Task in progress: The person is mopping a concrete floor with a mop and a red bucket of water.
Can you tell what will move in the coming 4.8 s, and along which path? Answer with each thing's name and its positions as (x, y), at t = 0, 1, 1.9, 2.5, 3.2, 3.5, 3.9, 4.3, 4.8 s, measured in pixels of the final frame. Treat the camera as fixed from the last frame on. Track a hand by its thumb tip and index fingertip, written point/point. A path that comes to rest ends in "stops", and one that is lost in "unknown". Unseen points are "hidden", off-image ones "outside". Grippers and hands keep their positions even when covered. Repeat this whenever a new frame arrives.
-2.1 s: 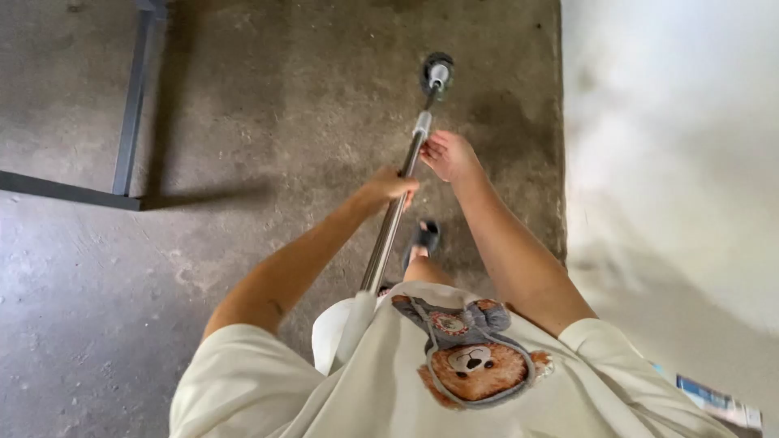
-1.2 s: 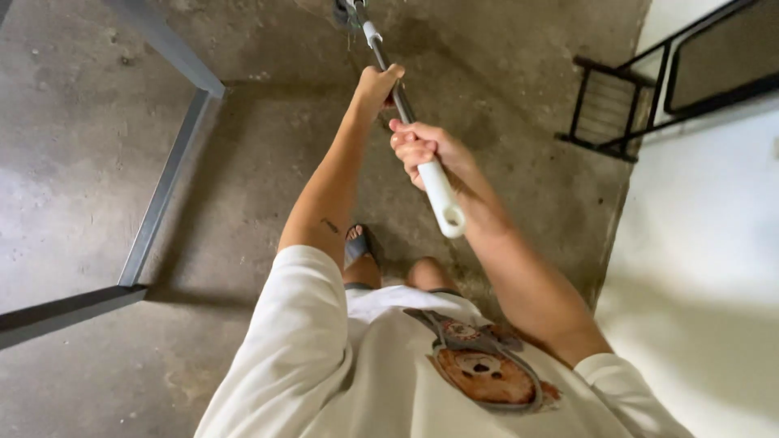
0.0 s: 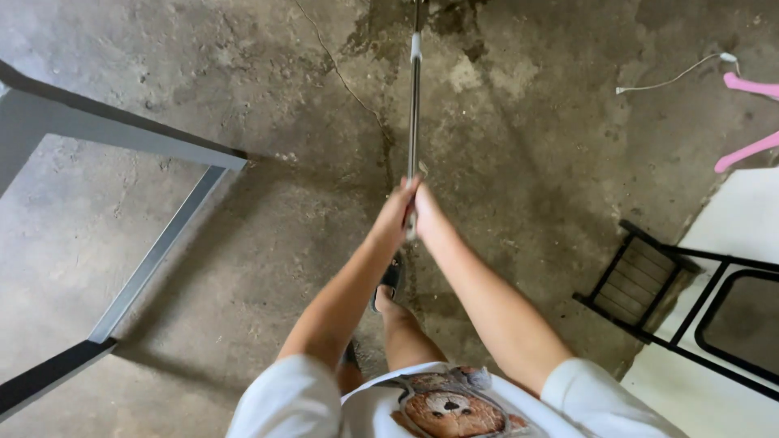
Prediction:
spin mop with metal handle: (415, 71) (394, 114) (414, 93) (402, 79) (426, 111) (456, 60) (465, 87) (473, 72) (397, 146)
left hand: (415, 180)/(423, 188) (368, 227)/(377, 236) (368, 218)/(374, 222) (383, 212)/(382, 223) (397, 242)/(402, 247) (444, 162)/(442, 185) (431, 196)/(432, 211) (449, 169)/(443, 172) (360, 254)/(362, 255)
right hand: (414, 177)/(399, 183) (375, 223)/(363, 230) (382, 204)/(370, 213) (391, 197)/(375, 204) (411, 243)/(398, 249) (450, 173)/(441, 175) (438, 199)/(426, 205) (451, 172)/(436, 168) (366, 248)/(359, 249)

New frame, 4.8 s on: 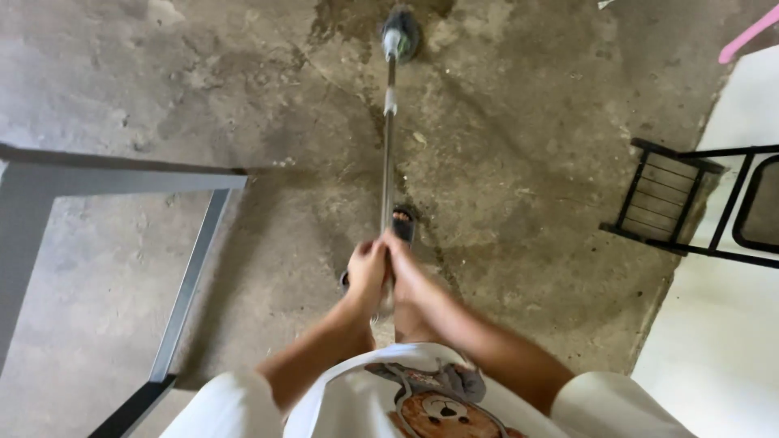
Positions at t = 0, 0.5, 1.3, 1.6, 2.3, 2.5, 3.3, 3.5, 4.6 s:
spin mop with metal handle: (389, 124) (374, 120) (313, 109) (288, 20) outside (244, 64) (276, 150) (274, 126) (308, 188)
left hand: (381, 240)/(382, 241) (400, 243)/(399, 242) (372, 233)/(370, 227) (341, 132)/(346, 134) (296, 107)/(300, 108) (293, 201)/(294, 197) (352, 258)/(352, 250) (346, 211)/(349, 211) (332, 302)/(334, 296)
right hand: (385, 233)/(379, 236) (396, 226)/(391, 248) (364, 219)/(362, 241) (343, 122)/(333, 137) (298, 93)/(287, 115) (291, 182)/(285, 211) (351, 251)/(348, 274) (348, 200)/(343, 216) (333, 290)/(324, 305)

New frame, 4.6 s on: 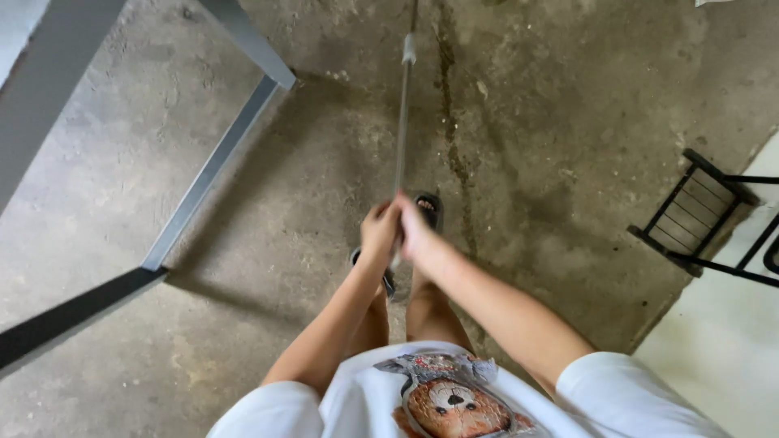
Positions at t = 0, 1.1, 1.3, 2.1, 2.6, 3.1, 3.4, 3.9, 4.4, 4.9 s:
spin mop with metal handle: (407, 73) (344, 106) (333, 33) outside outside outside outside outside outside outside
left hand: (395, 205)/(394, 202) (402, 247)/(393, 240) (392, 151)/(388, 151) (425, 41)/(418, 38) outside (363, 0)/outside outside outside outside outside
right hand: (398, 192)/(385, 206) (391, 227)/(393, 256) (386, 137)/(383, 156) (424, 34)/(417, 50) outside outside/(353, 18) outside outside outside outside

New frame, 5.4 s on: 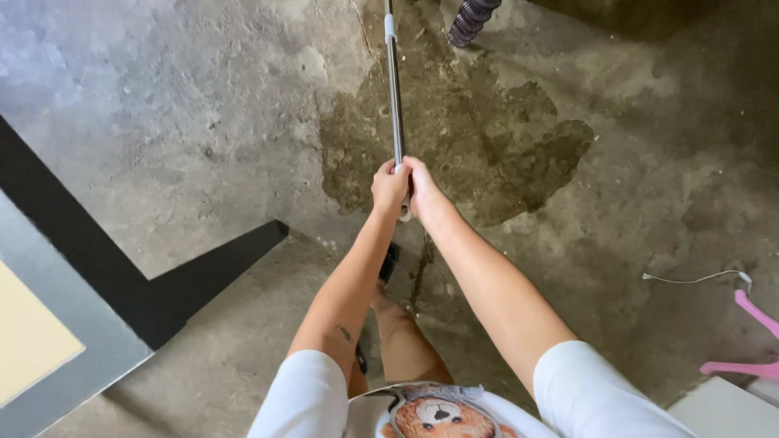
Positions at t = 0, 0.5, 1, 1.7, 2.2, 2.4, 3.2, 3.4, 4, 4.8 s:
spin mop with metal handle: (392, 54) (345, 203) (315, 209) (279, 260) (306, 350) (308, 399) (278, 403) outside outside outside
left hand: (406, 163)/(398, 160) (355, 340)/(352, 333) (334, 303)/(331, 295) (325, 365)/(327, 360) outside outside outside outside outside outside
right hand: (406, 158)/(395, 169) (360, 318)/(350, 336) (337, 288)/(329, 306) (334, 347)/(320, 360) outside outside outside outside outside outside

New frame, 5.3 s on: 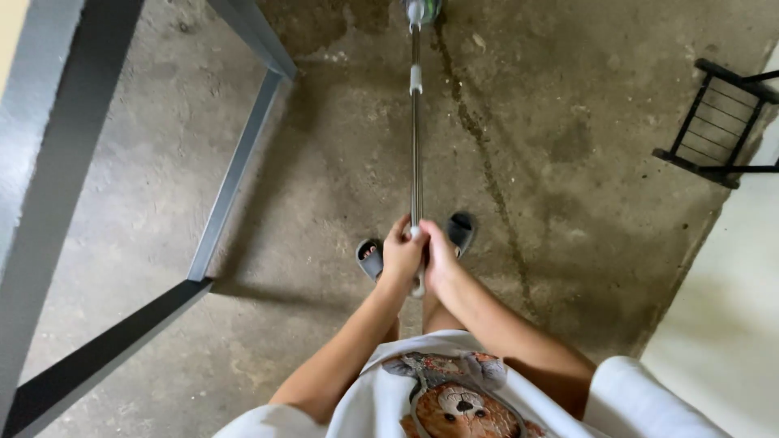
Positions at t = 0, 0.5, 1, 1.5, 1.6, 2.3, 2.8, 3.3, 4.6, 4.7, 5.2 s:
spin mop with metal handle: (416, 102) outside outside outside outside outside outside outside (420, 84) (436, 66) (400, 123)
left hand: (424, 225)/(410, 206) (471, 99)/(453, 80) outside (456, 104)/(441, 87) (477, 96)/(457, 84) (541, 18)/(535, 22) outside (474, 91)/(463, 97) (409, 204)/(403, 203) (433, 182)/(423, 183) (421, 250)/(415, 251)
right hand: (423, 220)/(412, 230) (471, 102)/(463, 105) outside (471, 90)/(446, 96) (484, 100)/(453, 113) outside/(535, 1) outside (476, 88)/(460, 96) (415, 191)/(400, 204) (436, 168)/(422, 183) (423, 237)/(413, 257)

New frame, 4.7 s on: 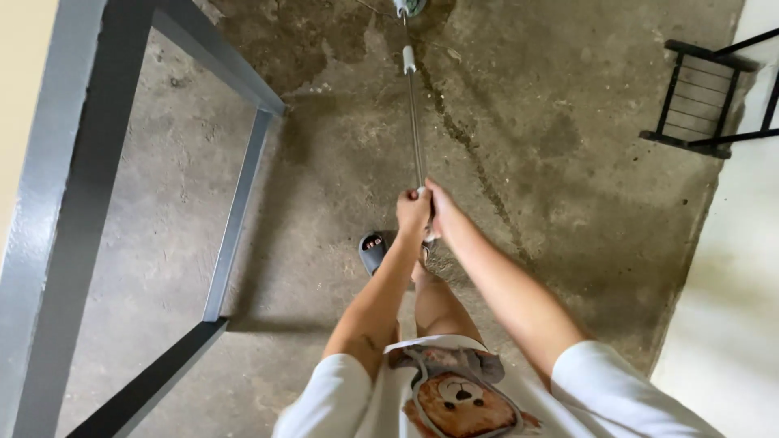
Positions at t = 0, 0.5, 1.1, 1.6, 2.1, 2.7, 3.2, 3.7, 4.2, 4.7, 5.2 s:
spin mop with metal handle: (411, 80) (384, 139) (411, 177) (377, 185) (375, 158) (401, 150) (504, 179) (547, 18) outside outside outside
left hand: (425, 190)/(415, 192) (422, 258)/(417, 259) (437, 295)/(438, 290) (433, 292)/(425, 288) (424, 254)/(424, 259) (432, 223)/(420, 218) (530, 277)/(512, 263) (545, 100)/(529, 99) (596, 3)/(574, 9) outside outside
right hand: (426, 176)/(414, 193) (422, 245)/(415, 265) (439, 287)/(426, 306) (433, 278)/(424, 299) (425, 254)/(417, 265) (434, 212)/(427, 219) (515, 266)/(506, 272) (549, 84)/(535, 93) (567, 13)/(559, 14) outside outside

